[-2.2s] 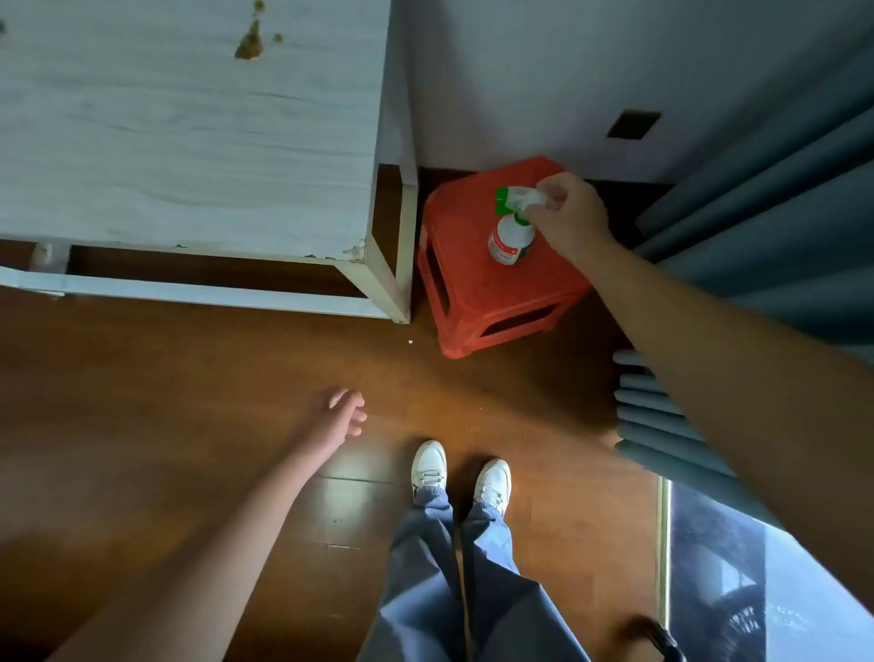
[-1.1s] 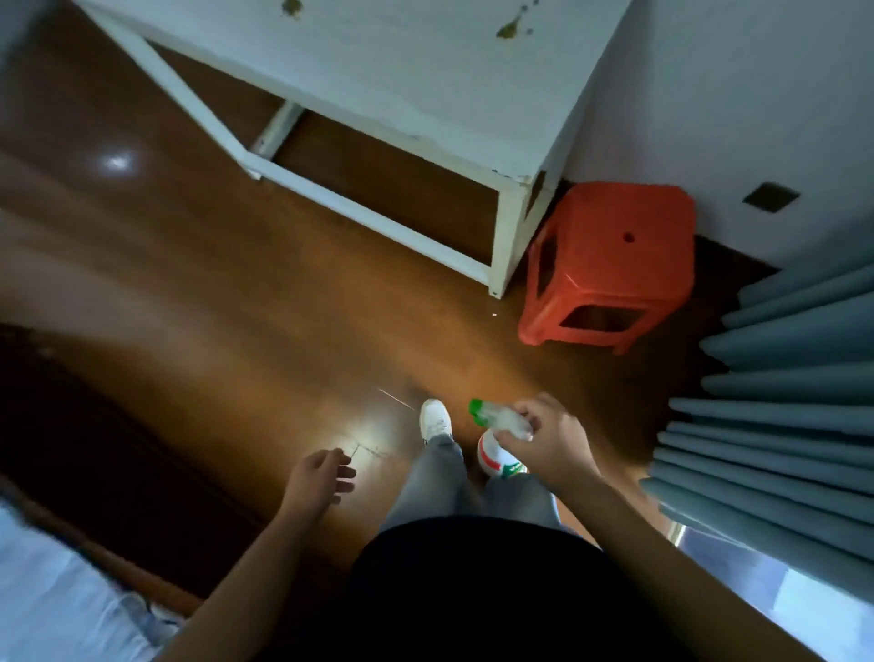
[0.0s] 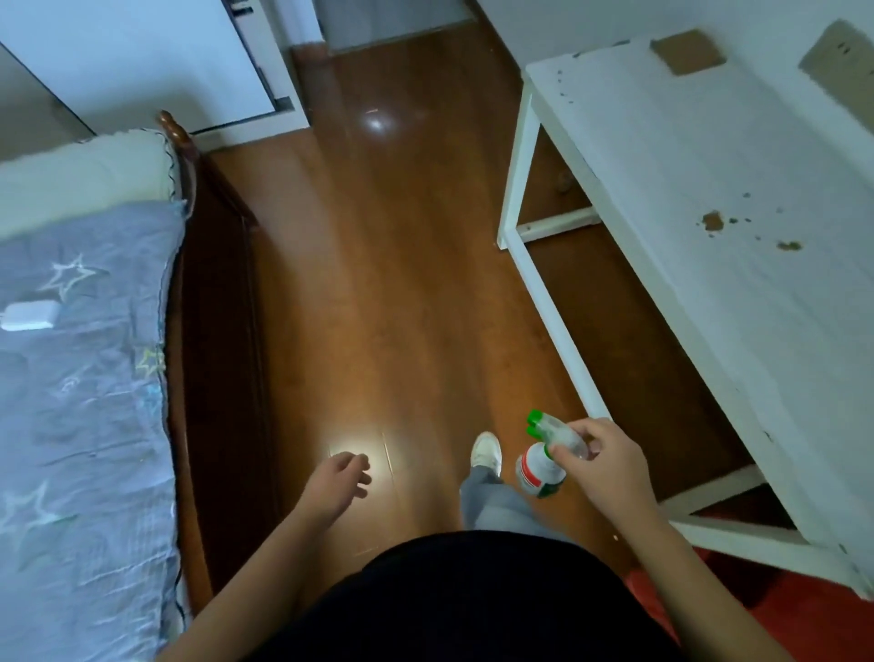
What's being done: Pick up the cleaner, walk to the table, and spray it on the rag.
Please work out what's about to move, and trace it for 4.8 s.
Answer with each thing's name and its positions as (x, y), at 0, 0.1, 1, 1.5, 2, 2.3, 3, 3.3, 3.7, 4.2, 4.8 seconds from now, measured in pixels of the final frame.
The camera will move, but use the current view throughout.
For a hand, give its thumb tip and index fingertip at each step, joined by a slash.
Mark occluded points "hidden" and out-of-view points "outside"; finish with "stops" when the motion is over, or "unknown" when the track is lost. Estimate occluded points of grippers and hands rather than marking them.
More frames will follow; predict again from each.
white spray bottle with green nozzle: (545, 459) (529, 410) (410, 163) (412, 76) (445, 9) outside outside outside (653, 4) (646, 1) (644, 24)
left hand: (363, 459)/(372, 473) (338, 449)/(347, 463) (298, 213)/(305, 225) (284, 143)/(288, 156) (350, 64)/(348, 77) (437, 19)/(432, 35) (527, 6)/(521, 16) (534, 9)/(527, 20) (544, 7)/(537, 15) (551, 11)/(544, 20) (602, 26)/(593, 34)
right hand: (549, 448)/(560, 437) (529, 404)/(540, 391) (420, 161)/(427, 150) (417, 75)/(423, 66) (447, 3)/(463, 5) outside outside outside outside/(674, 3) outside outside/(677, 18)

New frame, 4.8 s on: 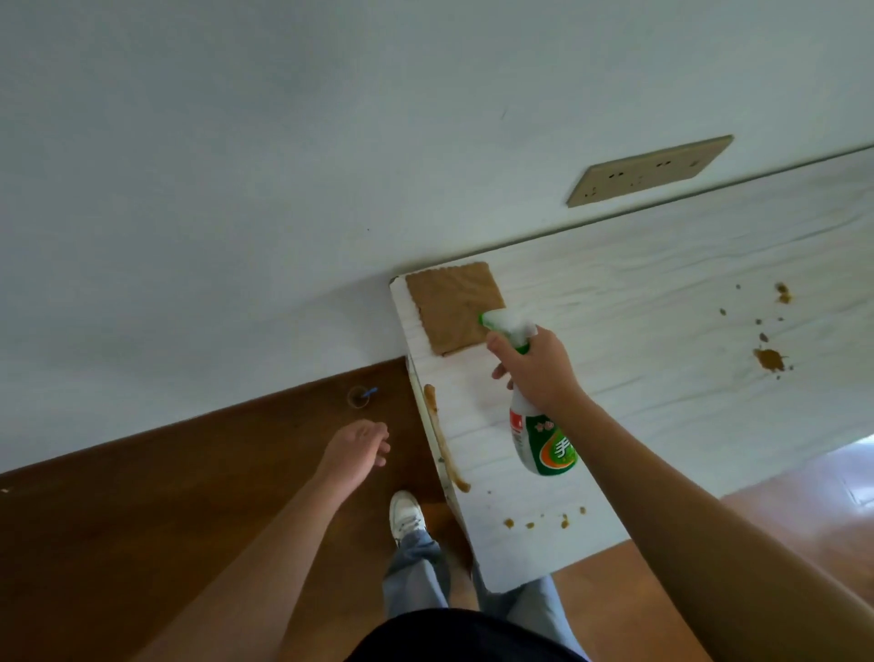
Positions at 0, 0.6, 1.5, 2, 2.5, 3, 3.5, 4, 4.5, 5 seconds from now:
white spray bottle with green nozzle: (537, 408) (557, 391) (580, 386) (591, 395) (568, 367) (589, 407) (566, 402) (602, 425) (610, 339) (594, 283)
left hand: (382, 427)/(390, 442) (393, 416)/(401, 429) (370, 458)/(376, 472) (379, 461)/(385, 474) (372, 461)/(380, 475) (381, 456)/(389, 470) (371, 459)/(379, 473) (396, 462)/(402, 476) (418, 483)/(429, 489) (451, 509)/(464, 518)
right hand: (489, 335)/(498, 342) (503, 317)/(518, 341) (547, 306)/(545, 329) (557, 317)/(554, 338) (533, 291)/(535, 313) (547, 333)/(549, 355) (530, 326)/(534, 349) (569, 368)/(581, 361) (608, 318)/(618, 309) (611, 276)/(608, 251)

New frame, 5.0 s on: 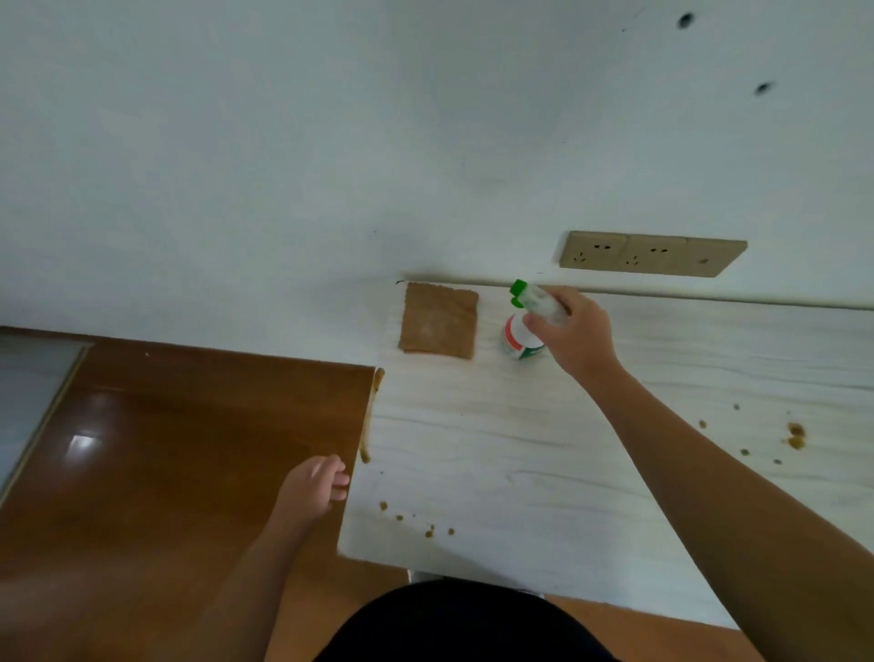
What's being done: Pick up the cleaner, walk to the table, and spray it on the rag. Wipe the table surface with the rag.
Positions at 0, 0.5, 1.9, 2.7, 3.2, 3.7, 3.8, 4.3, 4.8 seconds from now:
white spray bottle with green nozzle: (527, 326) (506, 312) (515, 277) stops
brown square rag: (438, 321) (438, 321) (438, 321) (436, 320) (449, 330) (565, 363) (563, 361) (525, 419) (517, 417)
left hand: (333, 459)/(343, 473) (322, 489)/(332, 502) (302, 441)/(309, 455) (295, 410)/(298, 423) (316, 417)/(322, 428) (445, 432)/(434, 425) (461, 436)/(447, 425) (457, 466)/(441, 434) (449, 459)/(434, 430)
right hand: (525, 317)/(535, 297) (500, 290)/(514, 272) (467, 372)/(476, 368) (455, 312)/(468, 326) (462, 311)/(466, 305) (565, 349)/(561, 335) (557, 356)/(554, 340) (544, 439)/(534, 416) (511, 442)/(499, 407)

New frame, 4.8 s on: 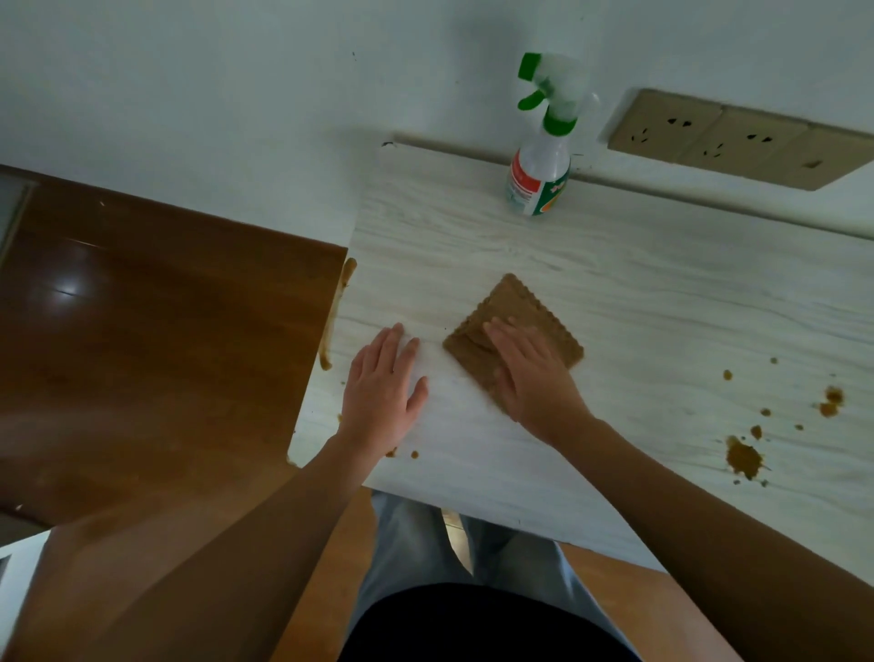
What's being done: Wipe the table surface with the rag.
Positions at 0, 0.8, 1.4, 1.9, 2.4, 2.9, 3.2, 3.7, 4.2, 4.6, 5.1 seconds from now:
brown square rag: (512, 341) (437, 207) (401, 223) (447, 280) (382, 226) (375, 319) (403, 320) (347, 335) (358, 322) (391, 403) (390, 347)
left hand: (423, 378)/(410, 343) (429, 364)/(413, 324) (428, 364)/(412, 324) (400, 358)/(385, 329) (338, 463)/(315, 438) (346, 458)/(321, 424) (346, 455)/(322, 422) (347, 457)/(320, 421) (353, 466)/(325, 431) stops
right hand: (499, 369)/(493, 326) (427, 227)/(432, 187) (396, 253)/(386, 217) (436, 308)/(436, 266) (364, 250)/(362, 212) (372, 349)/(366, 310) (400, 340)/(400, 297) (340, 365)/(337, 327) (352, 346)/(349, 306) (402, 431)/(383, 394) (382, 369)/(381, 325)

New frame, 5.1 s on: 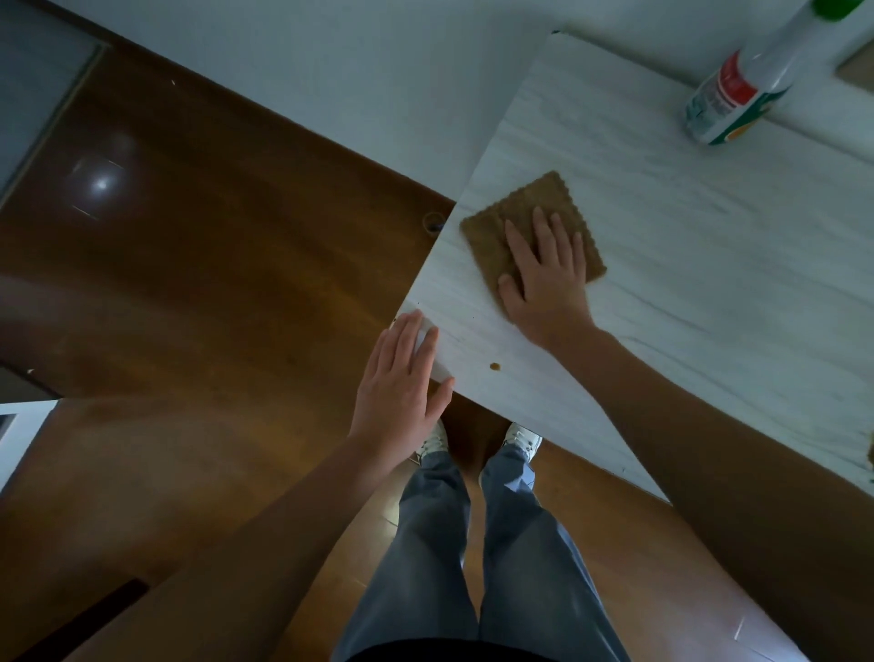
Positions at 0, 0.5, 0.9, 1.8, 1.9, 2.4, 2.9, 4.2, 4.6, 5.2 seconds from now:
brown square rag: (533, 244) (556, 355) (485, 282) (526, 335) (536, 348) (687, 276) (721, 284) (733, 274) (743, 222) (690, 212)
left hand: (448, 375)/(428, 329) (439, 404)/(436, 365) (364, 408)/(362, 375) (442, 368)/(438, 332) (455, 359)/(453, 324) (531, 312)/(533, 265) (571, 289)/(567, 251) (563, 292)/(564, 251) stops
right hand: (504, 275)/(512, 227) (539, 385)/(536, 334) (457, 299)/(474, 257) (497, 365)/(504, 319) (516, 382)/(517, 335) (652, 287)/(685, 251) (683, 306)/(704, 263) (676, 187)/(696, 149) (709, 220)/(722, 184) (656, 238)/(664, 188)

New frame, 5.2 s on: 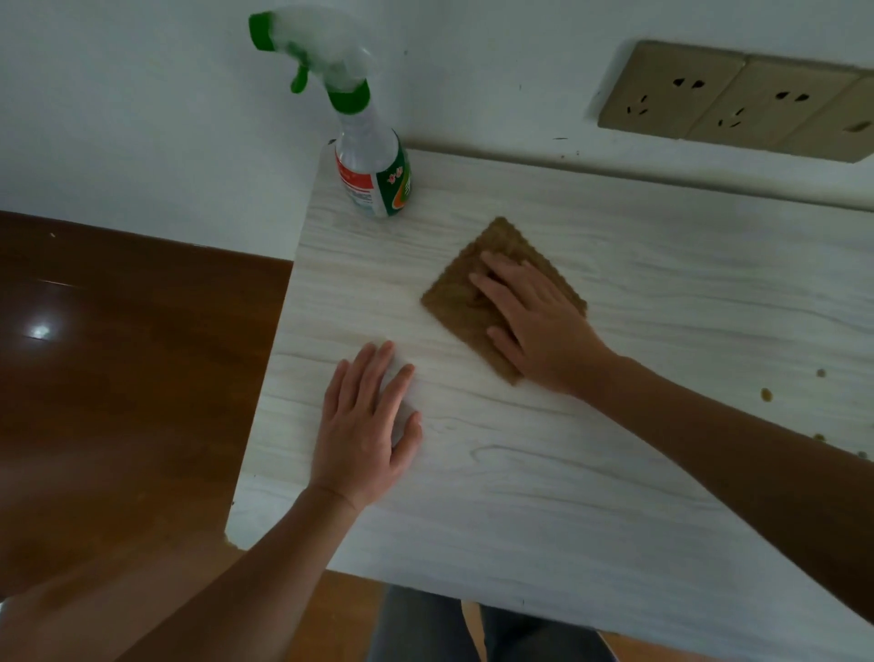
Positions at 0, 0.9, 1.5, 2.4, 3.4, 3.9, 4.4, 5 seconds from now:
brown square rag: (504, 300) (515, 208) (554, 225) (614, 357) (574, 483) (534, 569) (694, 559) (761, 374)
left hand: (413, 410)/(403, 363) (412, 411)/(402, 362) (414, 408)/(403, 361) (413, 407)/(402, 363) (412, 408)/(403, 365) (414, 412)/(404, 368) (528, 490)/(513, 427) (609, 423)/(580, 373)
right hand: (489, 326)/(480, 273) (498, 239)/(499, 186) (541, 255)/(537, 214) (590, 378)/(603, 324) (561, 449)/(562, 438) (508, 569)/(507, 514) (661, 543)/(685, 491) (745, 373)/(748, 324)

